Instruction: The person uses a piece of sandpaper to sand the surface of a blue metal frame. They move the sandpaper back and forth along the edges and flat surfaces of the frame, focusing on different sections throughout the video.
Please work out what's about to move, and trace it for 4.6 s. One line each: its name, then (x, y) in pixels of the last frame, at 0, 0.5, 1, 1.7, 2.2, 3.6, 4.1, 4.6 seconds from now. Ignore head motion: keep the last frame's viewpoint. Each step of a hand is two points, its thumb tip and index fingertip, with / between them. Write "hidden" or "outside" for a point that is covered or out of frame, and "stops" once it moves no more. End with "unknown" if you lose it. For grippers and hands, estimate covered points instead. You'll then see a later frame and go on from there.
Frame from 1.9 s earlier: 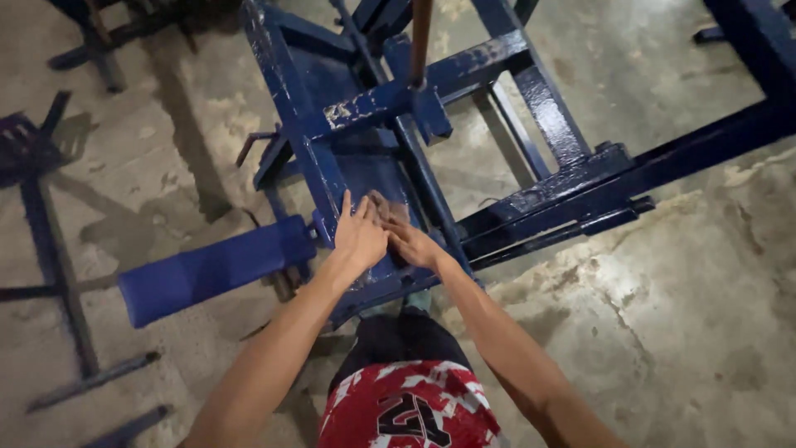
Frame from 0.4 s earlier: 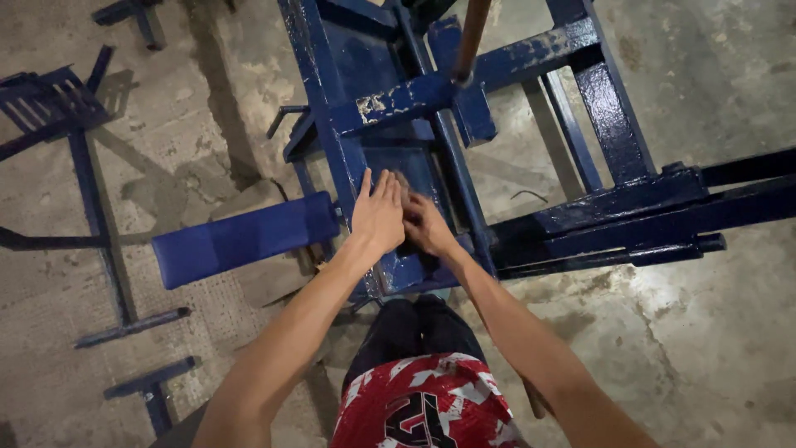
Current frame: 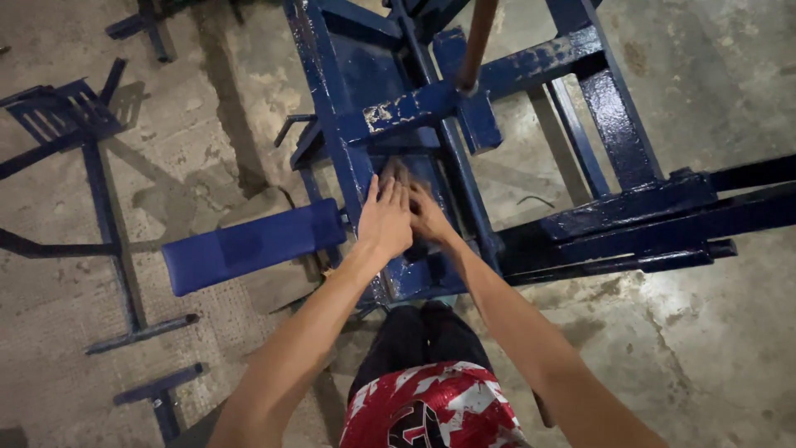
crumpled brown sandpaper: (400, 178) (403, 185) (414, 200) (423, 182) (429, 186) (440, 209) (466, 204) (468, 197)
left hand: (402, 229)/(400, 189) (404, 228)/(400, 184) (407, 222)/(404, 190) (408, 219)/(405, 192) (418, 224)/(423, 195) (423, 235)/(427, 206) (450, 230)/(454, 193) (451, 237)/(453, 195)
right hand: (398, 208)/(396, 186) (399, 213)/(396, 191) (411, 226)/(402, 201) (419, 199)/(420, 179) (424, 209)/(420, 185) (435, 214)/(440, 200) (455, 224)/(458, 203) (461, 217)/(460, 196)

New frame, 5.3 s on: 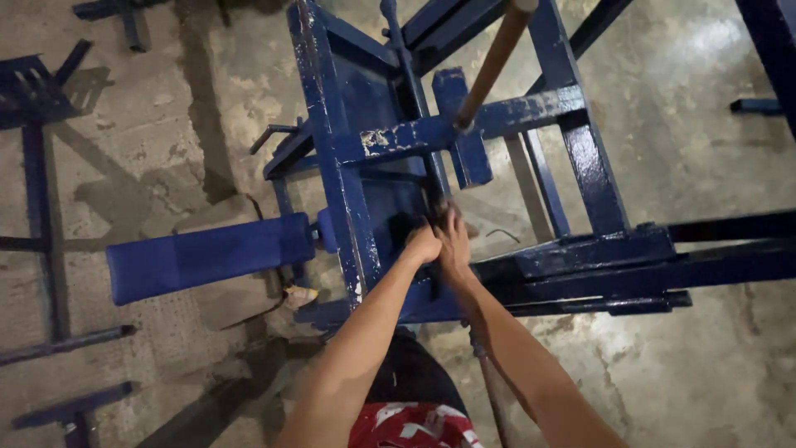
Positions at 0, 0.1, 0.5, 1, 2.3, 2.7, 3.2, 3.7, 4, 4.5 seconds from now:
crumpled brown sandpaper: (444, 215) (434, 200) (437, 220) (445, 232) (406, 287) (401, 339) (420, 321) (438, 282) (449, 288) (422, 307)
left hand: (441, 236)/(423, 217) (437, 235)/(422, 212) (435, 236)/(421, 208) (437, 249)/(431, 222) (388, 304)/(392, 288) (377, 356)/(390, 335) (400, 338)/(410, 325) (420, 297)/(429, 283) (431, 300)/(443, 288) (408, 318)/(413, 306)
right hand: (440, 234)/(434, 212) (430, 218)/(429, 206) (435, 244)/(428, 215) (440, 254)/(434, 232) (390, 307)/(393, 288) (391, 361)/(388, 331) (407, 344)/(415, 320) (428, 305)/(432, 288) (439, 301)/(445, 293) (407, 328)/(417, 310)

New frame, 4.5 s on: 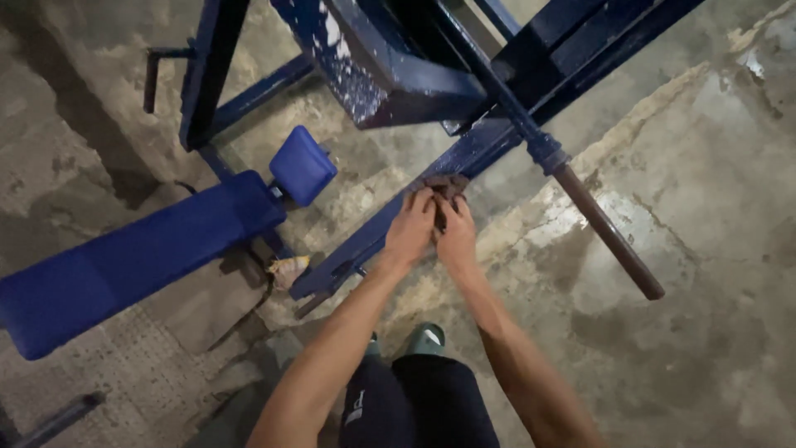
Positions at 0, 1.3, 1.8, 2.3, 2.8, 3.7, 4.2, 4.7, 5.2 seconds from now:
crumpled brown sandpaper: (444, 192) (408, 205) (403, 207) (388, 227) (366, 243) (368, 248) (358, 278) (356, 281) (351, 270)
left hand: (431, 214)/(431, 199) (405, 229)/(403, 211) (402, 228)/(400, 211) (385, 244)/(387, 231) (361, 261)/(364, 251) (361, 263)/(363, 259) (348, 281)/(347, 274) (347, 296)/(334, 281) (344, 287)/(335, 278)
right hand: (436, 224)/(440, 195) (411, 228)/(407, 207) (407, 232)/(402, 212) (403, 251)/(392, 231) (380, 263)/(368, 247) (379, 271)/(367, 254) (355, 294)/(347, 279) (358, 295)/(352, 281) (356, 283)/(353, 269)

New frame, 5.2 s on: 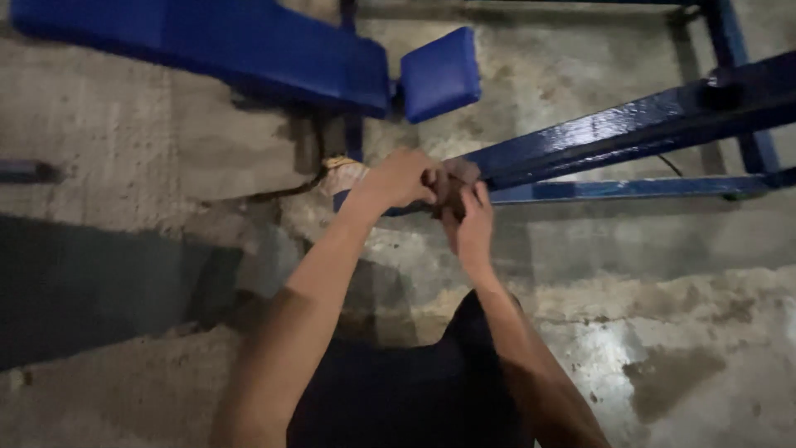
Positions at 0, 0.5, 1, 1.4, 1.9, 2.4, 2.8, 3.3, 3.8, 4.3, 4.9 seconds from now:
crumpled brown sandpaper: (453, 184) (444, 203) (450, 188) (458, 180) (462, 179) (467, 202) (462, 197) (414, 161) (402, 188) (367, 214) (394, 239)
left hand: (430, 202)/(426, 185) (417, 219)/(412, 199) (424, 199)/(420, 178) (424, 178)/(435, 161) (432, 178)/(427, 159) (428, 181)/(427, 164) (430, 176)/(429, 164) (425, 151)/(451, 112) (383, 198)/(389, 184) (356, 219)/(354, 206) (384, 259)/(389, 246)
right hand: (450, 202)/(454, 185) (437, 223)/(446, 191) (447, 205)/(464, 178) (455, 187)/(465, 161) (449, 191)/(468, 160) (472, 203)/(480, 181) (459, 203)/(470, 172) (404, 189)/(430, 136) (408, 203)/(407, 172) (421, 199)/(419, 177) (446, 223)/(452, 220)

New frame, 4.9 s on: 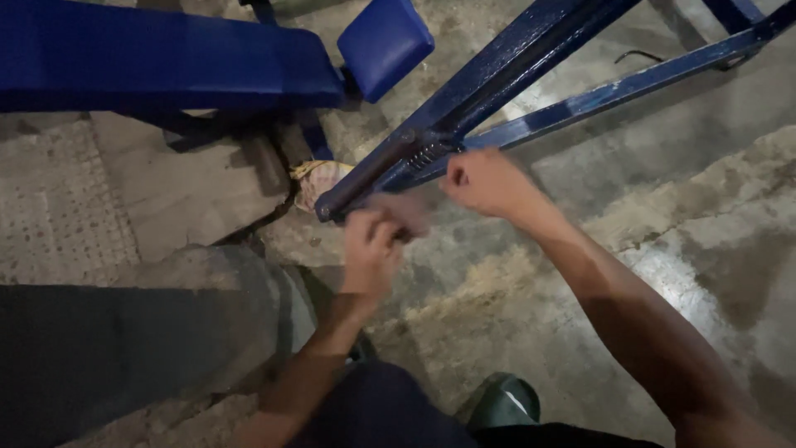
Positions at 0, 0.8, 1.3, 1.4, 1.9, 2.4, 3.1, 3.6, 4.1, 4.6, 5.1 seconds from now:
crumpled brown sandpaper: (397, 215) (405, 172) (427, 140) (431, 93) (421, 119) (406, 134) (375, 165) (420, 89) (475, 61) outside hidden
left hand: (392, 242)/(394, 224) (416, 184)/(404, 153) (416, 167)/(415, 146) (424, 121)/(420, 90) (420, 97)/(418, 106) (403, 120)/(408, 122) (380, 168)/(381, 149) (416, 102)/(409, 82) (448, 81)/(451, 53) (553, 50)/(558, 5) unknown
right hand: (449, 182)/(455, 178) (418, 195)/(416, 178) (436, 165)/(447, 161) (444, 116)/(458, 122) (460, 127)/(450, 128) (464, 121)/(435, 121) (453, 118)/(431, 122) (429, 112)/(420, 64) (508, 66)/(496, 27) (606, 49)/outside unknown

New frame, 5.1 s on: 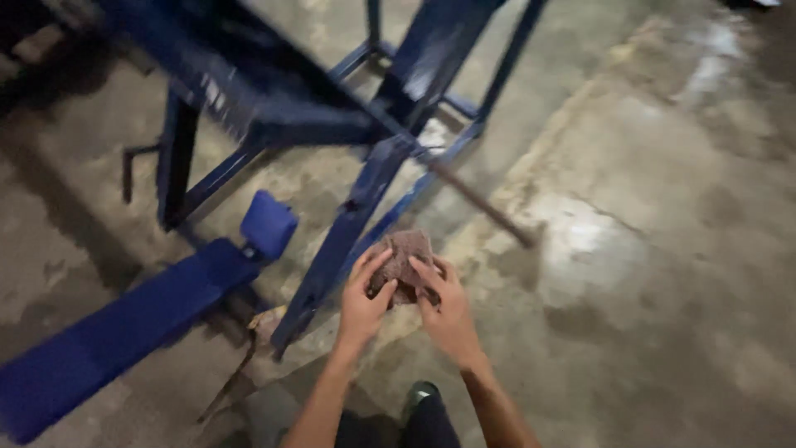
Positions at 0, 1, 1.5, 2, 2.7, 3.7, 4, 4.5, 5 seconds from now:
crumpled brown sandpaper: (404, 263) (629, 138) (753, 35) outside outside outside outside outside outside
left hand: (393, 281)/(389, 253) (596, 171)/(604, 125) (729, 69)/(723, 24) outside outside outside outside outside outside
right hand: (424, 294)/(414, 259) (624, 189)/(655, 128) (764, 82)/(790, 23) outside outside outside outside outside outside

